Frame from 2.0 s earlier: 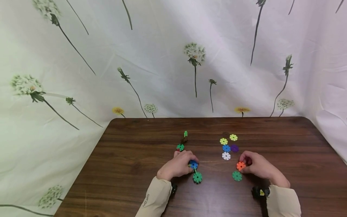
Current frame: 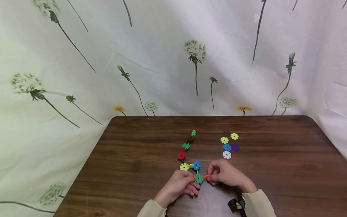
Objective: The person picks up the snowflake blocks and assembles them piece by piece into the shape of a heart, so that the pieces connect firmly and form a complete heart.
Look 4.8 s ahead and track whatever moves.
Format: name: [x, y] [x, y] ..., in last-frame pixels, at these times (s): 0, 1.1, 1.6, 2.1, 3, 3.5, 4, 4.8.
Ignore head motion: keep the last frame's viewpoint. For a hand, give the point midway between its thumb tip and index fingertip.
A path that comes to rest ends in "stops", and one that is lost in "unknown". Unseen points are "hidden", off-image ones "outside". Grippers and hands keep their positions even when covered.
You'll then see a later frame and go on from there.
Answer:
chain of snowflake blocks: [185, 166] [181, 159] [180, 158] [180, 159] [178, 158] [178, 157] [176, 154] [175, 154]
orange snowflake block: [207, 177] [199, 170] [197, 169] [196, 170] [194, 173] [191, 173] [189, 170] [191, 169]
green snowflake block: [237, 175] [237, 175] [237, 175] [237, 175] [238, 176] [237, 174] [232, 166] [202, 165]
left hand: [191, 179] [185, 171] [185, 171] [185, 172] [181, 170] [182, 167] [178, 165] [179, 164]
right hand: [202, 178] [192, 172] [191, 171] [190, 172] [222, 166] [230, 175] [225, 166] [195, 163]

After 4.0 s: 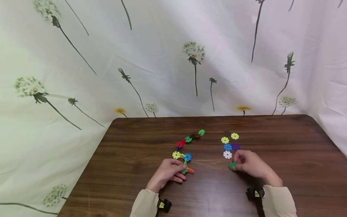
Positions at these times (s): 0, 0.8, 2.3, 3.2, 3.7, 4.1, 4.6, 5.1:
chain of snowflake blocks: [177, 155] [176, 155] [176, 155] [176, 154] [176, 153] [178, 150] [182, 149] [182, 149]
green snowflake block: [233, 166] [203, 165] [196, 170] stops
white snowflake block: [227, 155] [227, 155] [227, 155] [227, 155] [227, 154] [227, 155] [226, 157] [218, 162]
left hand: [179, 166] [180, 165] [179, 166] [174, 163] [171, 157] [172, 155] stops
right hand: [226, 165] [196, 163] [190, 166] [212, 155] [222, 153] [222, 155] [221, 158] [212, 160]

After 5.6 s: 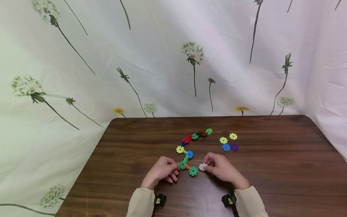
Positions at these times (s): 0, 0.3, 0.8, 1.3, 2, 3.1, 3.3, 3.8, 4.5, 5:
blue snowflake block: [226, 147] [226, 147] [226, 147] [226, 147] [226, 147] [226, 147] [226, 147] [226, 149] [225, 153] [225, 157]
left hand: [173, 168] [180, 175] [185, 173] stops
right hand: [198, 167] [196, 168] [195, 168] [194, 167] [191, 168] [189, 169] [190, 170] [215, 150] [219, 153] [217, 158]

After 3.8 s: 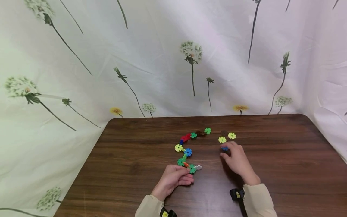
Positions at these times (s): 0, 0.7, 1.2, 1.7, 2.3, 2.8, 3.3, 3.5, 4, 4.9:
blue snowflake block: [224, 149] [224, 152] [224, 157] [207, 164] [204, 166] [202, 166] stops
right hand: [213, 150] [218, 153] [216, 157] [201, 161] [200, 164] [198, 165] [196, 165] [197, 163] [224, 148] [226, 153]

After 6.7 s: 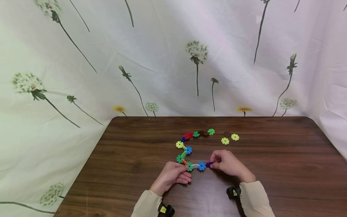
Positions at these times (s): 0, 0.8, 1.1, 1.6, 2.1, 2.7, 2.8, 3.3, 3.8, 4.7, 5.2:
yellow snowflake block: [225, 140] [225, 140] [225, 140] [225, 140] [225, 140] [225, 140] [225, 140] [225, 140] [225, 141] [225, 152] [225, 156]
right hand: [204, 165] [202, 166] [201, 166] [200, 166] [199, 166] [199, 166] [199, 166] [216, 152] [217, 143] [218, 150] [218, 157]

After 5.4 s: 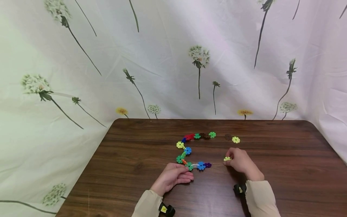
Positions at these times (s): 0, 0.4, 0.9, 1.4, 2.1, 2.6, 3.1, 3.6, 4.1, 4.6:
yellow snowflake block: [227, 159] [226, 160] [217, 164] [216, 164] [214, 164] stops
left hand: [183, 169] [183, 169] [183, 170] [182, 167] [197, 165] stops
right hand: [218, 161] [217, 161] [210, 161] [209, 161] [209, 161] [207, 162] [206, 161] [206, 160] [222, 150] [229, 139]

